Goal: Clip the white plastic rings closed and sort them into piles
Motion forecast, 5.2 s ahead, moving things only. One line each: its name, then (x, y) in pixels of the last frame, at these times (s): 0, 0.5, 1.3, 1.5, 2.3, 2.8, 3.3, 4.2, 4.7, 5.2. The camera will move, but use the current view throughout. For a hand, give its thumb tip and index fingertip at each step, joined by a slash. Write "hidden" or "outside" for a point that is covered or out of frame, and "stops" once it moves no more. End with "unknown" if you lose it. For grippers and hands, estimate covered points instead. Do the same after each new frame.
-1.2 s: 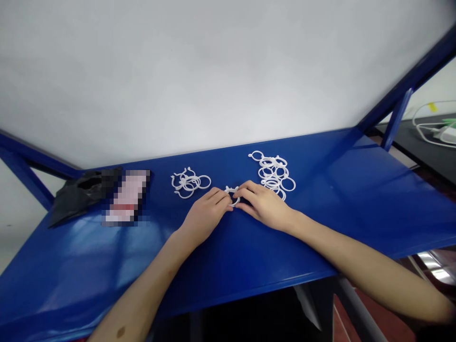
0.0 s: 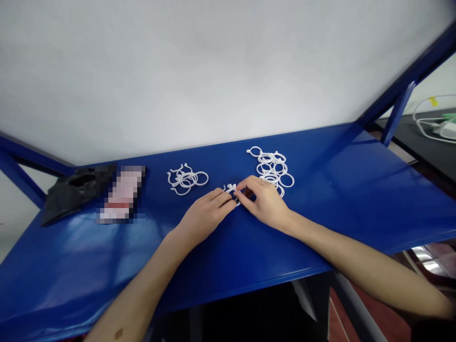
bunch of white plastic rings: (232, 193) (232, 194) (231, 193) (231, 193) (230, 194) (227, 187) (185, 170) hidden hidden hidden
bunch of white plastic rings: hidden hidden hidden hidden hidden hidden hidden (272, 188) (271, 193) (242, 191)
left hand: (228, 205)/(232, 208) (229, 206)/(234, 208) (229, 202)/(230, 205) (228, 201)/(227, 207) (226, 202)/(226, 210) (224, 198)/(227, 207) (191, 176)/(190, 176) (204, 181)/(206, 176) (225, 196)/(228, 192) (238, 209)/(243, 203)
right hand: (236, 193)/(238, 193) (238, 193)/(237, 193) (234, 204)/(235, 200) (234, 202)/(236, 202) (234, 203)/(232, 204) (237, 198)/(234, 201) (267, 167)/(270, 165) (267, 183)/(269, 186) (269, 199)/(273, 201) (248, 186)/(250, 195)

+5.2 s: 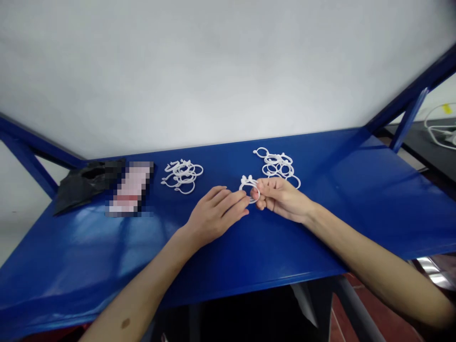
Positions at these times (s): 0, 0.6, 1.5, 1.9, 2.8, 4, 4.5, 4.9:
bunch of white plastic rings: (249, 190) (235, 191) (231, 183) (193, 173) hidden hidden hidden hidden
bunch of white plastic rings: hidden hidden hidden hidden (269, 170) (240, 189) (191, 173) hidden
left hand: (244, 208)/(249, 203) (234, 203)/(236, 210) (226, 192)/(234, 191) (205, 179)/(202, 178) (226, 189)/(226, 189) (238, 197)/(236, 202) (197, 176)/(203, 173) (220, 186)/(227, 183)
right hand: (255, 186)/(257, 195) (243, 210)/(241, 203) (245, 198)/(239, 190) (269, 174)/(272, 155) (266, 173)/(266, 173) (244, 197)/(245, 201) (277, 183)/(278, 182) (266, 192)/(268, 192)

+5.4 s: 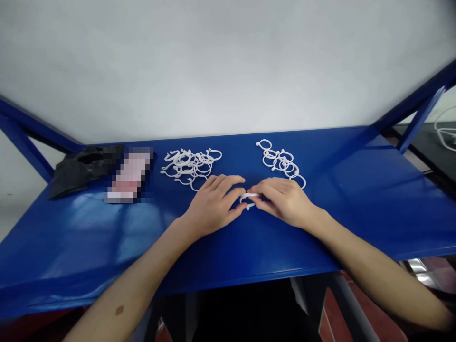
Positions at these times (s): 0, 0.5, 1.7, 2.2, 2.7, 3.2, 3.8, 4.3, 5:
bunch of white plastic rings: (249, 199) (245, 195) (213, 172) hidden hidden hidden hidden hidden hidden
bunch of white plastic rings: hidden hidden (285, 166) (248, 185) (245, 185) (247, 188) (241, 184) (242, 187) (218, 171)
left hand: (244, 199)/(245, 193) (245, 203)/(241, 205) (224, 179)/(223, 175) (244, 198)/(243, 191) (244, 196)/(243, 198) (239, 196)/(246, 196) (235, 197)/(244, 195) (238, 195)/(239, 196) (216, 178)/(223, 176)
right hand: (252, 199)/(250, 196) (248, 204)/(253, 205) (280, 173)/(279, 166) (247, 191)/(245, 181) (249, 181)/(252, 189) (252, 178)/(253, 187) (243, 201)/(239, 192) (243, 196)/(241, 190) (272, 164)/(274, 156)

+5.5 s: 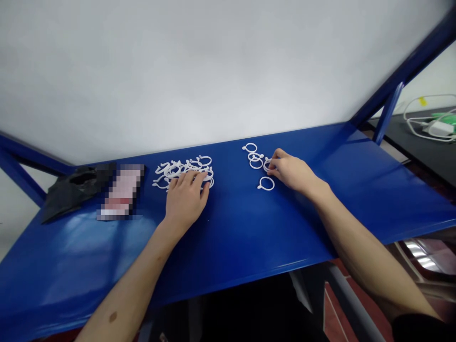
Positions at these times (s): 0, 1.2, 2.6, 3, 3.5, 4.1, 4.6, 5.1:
bunch of white plastic rings: (271, 166) (219, 181) hidden hidden hidden hidden hidden hidden
white plastic ring: (266, 183) hidden (235, 195) (235, 196) (235, 195) (234, 197) hidden hidden
bunch of white plastic rings: (255, 161) (255, 161) (250, 168) (251, 167) (248, 170) (233, 191) (232, 192) (229, 194)
left hand: (207, 182)/(207, 173) (220, 189)/(225, 187) (234, 203)/(234, 203) (234, 205)/(235, 200) (232, 202)/(227, 190) (233, 202)/(225, 194) (233, 201)/(231, 194) (231, 202)/(227, 208)
right hand: (269, 170)/(271, 171) (238, 190)/(231, 184) (251, 175)/(251, 175) (257, 168)/(253, 168) (251, 175)/(250, 178) (237, 201)/(237, 200) (238, 201)/(238, 204) (236, 203)/(238, 206)

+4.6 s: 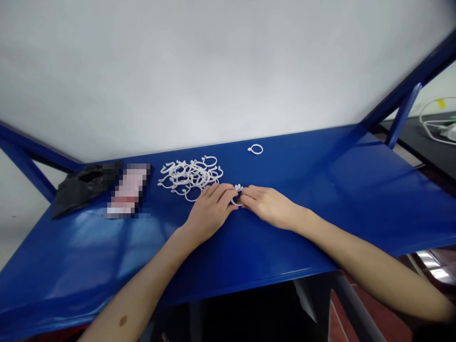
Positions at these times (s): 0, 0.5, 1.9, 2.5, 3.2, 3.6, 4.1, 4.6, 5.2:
bunch of white plastic rings: (238, 195) (235, 197) (218, 176) hidden hidden hidden hidden hidden hidden
white plastic ring: (256, 149) (256, 149) (256, 149) (249, 168) (235, 191) (196, 169) hidden hidden hidden
left hand: (239, 204)/(236, 196) (237, 205)/(232, 210) (219, 184)/(223, 184) (225, 187)/(228, 178) (241, 199)/(237, 203) (206, 175)/(207, 167) (206, 174)/(203, 174) (212, 181)/(204, 162) (236, 202)/(239, 192)
right hand: (244, 204)/(243, 206) (241, 206)/(244, 209) (243, 190)/(236, 179) (250, 174)/(250, 172) (242, 198)/(246, 200) (240, 203)/(235, 190) (239, 206)/(235, 196) (240, 207)/(235, 197) (243, 196)/(245, 179)

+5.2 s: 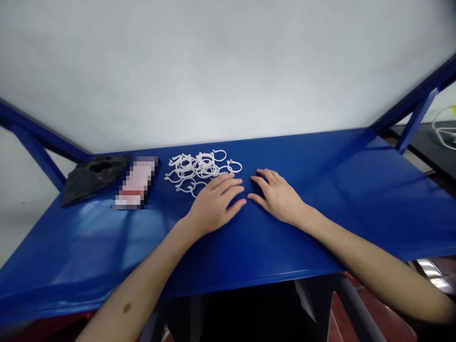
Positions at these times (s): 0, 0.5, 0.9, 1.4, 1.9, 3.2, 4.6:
bunch of white plastic rings: hidden (223, 182) (223, 182) (223, 182) (223, 182) (223, 182) (242, 190)
left hand: (243, 200)/(246, 190) (248, 210)/(250, 203) (248, 210)/(250, 204) (248, 211)/(249, 204) (248, 211)/(250, 204) (238, 193)/(235, 193) (239, 199)/(242, 208)

